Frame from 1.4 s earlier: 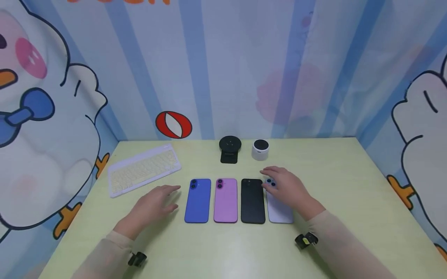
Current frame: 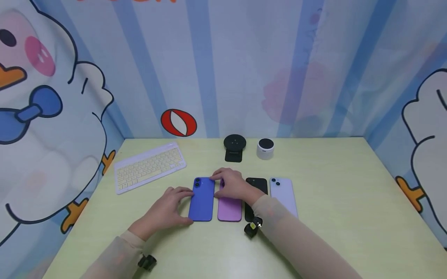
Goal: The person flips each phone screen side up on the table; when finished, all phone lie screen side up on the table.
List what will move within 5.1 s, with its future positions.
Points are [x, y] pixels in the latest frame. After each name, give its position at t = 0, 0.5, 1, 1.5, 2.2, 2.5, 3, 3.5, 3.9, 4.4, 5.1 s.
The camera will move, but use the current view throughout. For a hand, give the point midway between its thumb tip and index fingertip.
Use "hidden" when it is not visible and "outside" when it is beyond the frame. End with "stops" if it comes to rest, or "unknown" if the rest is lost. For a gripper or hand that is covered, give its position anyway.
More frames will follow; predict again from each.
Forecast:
blue phone: [202, 199] [202, 198] [202, 197] [202, 195] [197, 197] [196, 197] stops
left hand: [196, 201] [196, 200] [198, 201] [202, 199] [197, 195] [194, 195] [187, 195] [183, 200] [184, 202] [188, 197] [216, 202]
right hand: [212, 182] [212, 182] [210, 178] [207, 177] [200, 177] [199, 177] [202, 183] [203, 184] [203, 185] [220, 184] [237, 183]

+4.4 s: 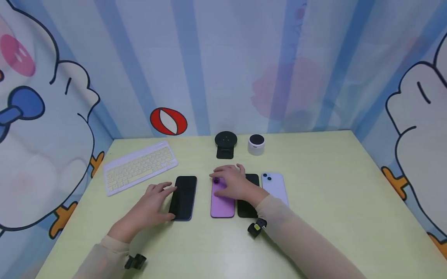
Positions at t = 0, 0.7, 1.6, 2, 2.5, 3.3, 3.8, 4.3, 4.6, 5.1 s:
pink phone: [223, 198] [223, 198] [220, 196] [221, 195] [223, 194] [218, 192] [215, 193] [212, 194] [211, 196] [210, 201]
left hand: [180, 196] [209, 200] [214, 199] [215, 198] [220, 197] [219, 190] [214, 190] [208, 192] [206, 194] [208, 198]
right hand: [212, 181] [229, 179] [229, 180] [228, 177] [229, 174] [221, 173] [220, 172] [221, 179] stops

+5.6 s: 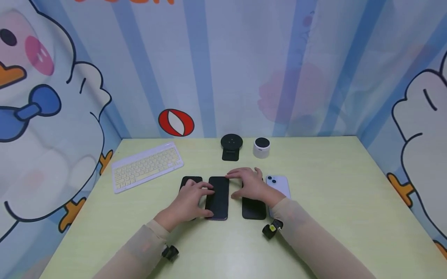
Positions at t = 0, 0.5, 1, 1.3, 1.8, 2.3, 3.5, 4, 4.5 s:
black phone: [254, 201] [254, 201] [254, 201] [254, 201] [252, 197] [250, 197] [249, 193] [245, 193] [242, 193]
left hand: [215, 198] [235, 197] [242, 201] [242, 201] [242, 200] [240, 200] [248, 192] [243, 191] [237, 190]
right hand: [228, 182] [251, 181] [258, 182] [258, 183] [258, 183] [257, 181] [250, 174] [246, 174] [247, 182]

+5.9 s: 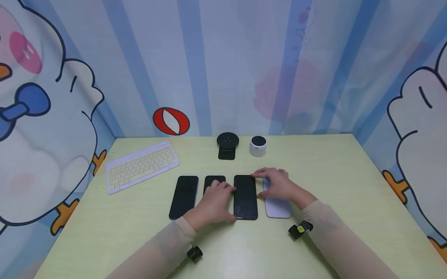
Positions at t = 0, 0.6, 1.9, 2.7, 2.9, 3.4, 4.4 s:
pale lavender phone: [277, 201] [277, 201] [276, 197] [281, 195] [280, 193] [277, 192] [270, 193]
left hand: [235, 198] [255, 196] [264, 199] [270, 198] [271, 198] [273, 190] [259, 191]
right hand: [252, 181] [273, 179] [280, 183] [283, 177] [281, 175] [275, 175] [272, 181]

